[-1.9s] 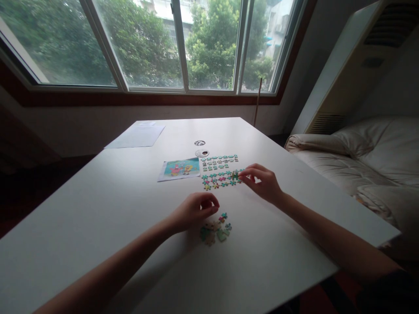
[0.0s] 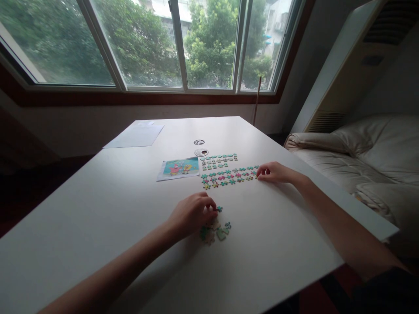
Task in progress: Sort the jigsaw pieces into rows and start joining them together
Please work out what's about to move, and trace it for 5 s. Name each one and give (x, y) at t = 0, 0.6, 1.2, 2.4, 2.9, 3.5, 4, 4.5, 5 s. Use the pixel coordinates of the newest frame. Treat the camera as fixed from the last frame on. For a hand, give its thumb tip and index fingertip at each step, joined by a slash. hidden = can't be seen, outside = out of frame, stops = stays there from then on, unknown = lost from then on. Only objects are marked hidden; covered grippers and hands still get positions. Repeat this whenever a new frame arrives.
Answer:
pink and teal jigsaw piece: (219, 209) (217, 212) (219, 201) (234, 173) (246, 171) (270, 172) stops
dark green jigsaw piece: hidden hidden hidden hidden hidden hidden hidden (203, 217) (211, 203)
left hand: (214, 212)/(216, 212) (209, 213)/(213, 211) (219, 203)/(212, 200) (197, 217)/(200, 219) (197, 228)/(208, 224) (197, 228)/(210, 224) (197, 220)/(203, 218) (200, 218)/(204, 219) (207, 203)/(207, 208)
right hand: (260, 178)/(258, 178) (258, 177)/(258, 177) (227, 203)/(226, 202) (243, 177)/(240, 175) (252, 171)/(249, 170) (274, 172)/(273, 172) (270, 170)/(268, 170) (248, 178)/(245, 178) (214, 212)/(213, 209)

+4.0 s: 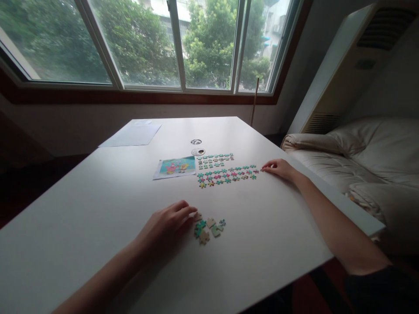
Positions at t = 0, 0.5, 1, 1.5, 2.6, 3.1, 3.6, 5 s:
dark green jigsaw piece: hidden (197, 214) (205, 201) (205, 201) (212, 188) (225, 177) (225, 174) (226, 164)
left hand: (191, 217)/(197, 215) (194, 215)/(198, 216) (201, 200)/(201, 206) (204, 206)/(202, 212) (200, 209)/(202, 212) (198, 234)/(201, 233) (198, 229)/(201, 232) (195, 228)/(199, 226)
right hand: (264, 169)/(263, 169) (242, 177)/(239, 177) (207, 209)/(207, 207) (209, 204)/(210, 205) (218, 195)/(217, 188) (228, 181)/(227, 175) (229, 180)/(228, 174) (227, 228)/(219, 219)

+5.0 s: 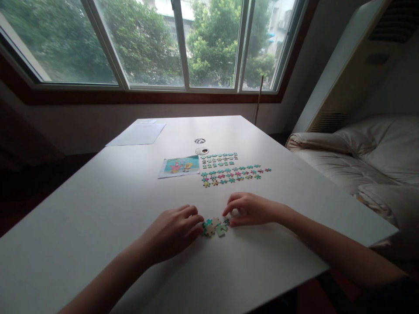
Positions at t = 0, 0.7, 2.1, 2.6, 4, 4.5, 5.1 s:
blue-green patterned jigsaw piece: (227, 222) (224, 223) (209, 206) (210, 208) (242, 157) stops
left hand: (200, 228)/(204, 226) (209, 222)/(214, 223) (209, 210)/(209, 214) (211, 212)/(211, 216) (214, 233)/(220, 230) (214, 233)/(219, 229) (201, 217)/(204, 218)
right hand: (233, 228)/(224, 220) (227, 225)/(227, 221) (218, 214)/(215, 199) (217, 216)/(215, 205) (243, 159)/(245, 157) (243, 159)/(243, 156) (222, 238)/(223, 226)

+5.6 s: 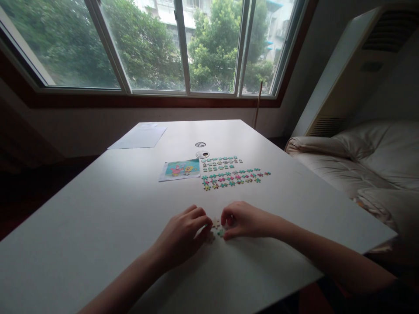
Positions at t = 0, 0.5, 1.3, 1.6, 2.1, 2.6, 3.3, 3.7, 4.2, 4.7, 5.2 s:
pale green jigsaw piece: (221, 233) (223, 233) (212, 214) (213, 215) (232, 183) (238, 171) (245, 161) stops
olive and tan jigsaw piece: hidden hidden (210, 239) (210, 239) (210, 240) (210, 238) (209, 232) (207, 217) (207, 215) (208, 216) (230, 181)
left hand: (209, 226)/(211, 231) (211, 233)/(216, 235) (211, 214)/(209, 219) (210, 214)/(210, 219) (206, 244)/(211, 236) (207, 241)/(211, 236) (207, 234)/(209, 237) (204, 214)/(202, 222) (204, 211)/(203, 218) (204, 213)/(203, 220) (206, 240)/(208, 229)
right hand: (228, 240)/(225, 230) (231, 236)/(227, 232) (218, 221)/(213, 211) (218, 223)/(216, 213) (235, 188)/(235, 180) (241, 176)/(240, 168) (245, 163)/(245, 160) (243, 162)/(241, 160) (213, 217)/(212, 213) (214, 217)/(213, 217) (236, 182)/(233, 181)

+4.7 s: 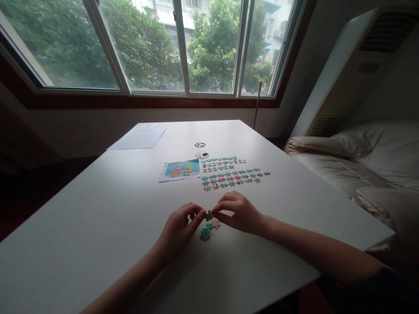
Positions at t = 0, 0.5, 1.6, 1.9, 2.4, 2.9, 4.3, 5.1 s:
olive and tan jigsaw piece: (209, 215) (230, 181) (250, 161) stops
green jigsaw piece: (205, 235) (205, 233) (204, 228) (204, 227) (205, 226) (209, 217) (229, 186) (236, 173)
left hand: (205, 212)/(204, 219) (206, 239)/(208, 228) (203, 232)/(206, 228) (203, 231)/(206, 227) (204, 229)/(205, 229) (208, 217)/(205, 219) (202, 219)/(204, 220) (202, 225)/(207, 223)
right hand: (214, 216)/(213, 216) (236, 182)/(233, 181) (252, 162)/(252, 161) (251, 160)/(250, 160) (250, 158)/(249, 158) (220, 217)/(218, 213) (236, 188)/(234, 187) (242, 175)/(240, 174)

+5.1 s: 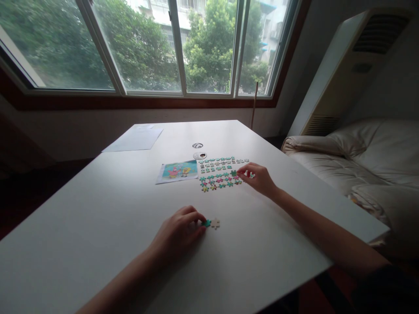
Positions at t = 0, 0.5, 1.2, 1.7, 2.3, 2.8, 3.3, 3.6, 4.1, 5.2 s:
green jigsaw piece: (234, 174) (237, 166) stops
teal jigsaw piece: (207, 223) (207, 223) (207, 224) (209, 222) (212, 218) (215, 206) (225, 188) (225, 188) (224, 190) (240, 157)
beige-backed jigsaw piece: (215, 223) (215, 223) (215, 223) (215, 223) (215, 223) (215, 223) (215, 227) hidden hidden (205, 224)
left hand: (200, 227)/(206, 225) (200, 226)/(206, 224) (201, 225)/(206, 226) (203, 223)/(205, 224) (209, 219)/(208, 219) (206, 218)/(206, 211) (208, 231)/(218, 225) (209, 233)/(210, 229) (207, 229)/(210, 229) (202, 219)/(197, 227)
right hand: (240, 175)/(238, 174) (241, 166)/(240, 165) (230, 190)/(229, 192) (219, 223)/(217, 222) (218, 219)/(217, 217) (224, 206)/(223, 206) (233, 190)/(232, 190) (233, 190)/(232, 190) (232, 192)/(230, 191) (241, 156)/(241, 156)

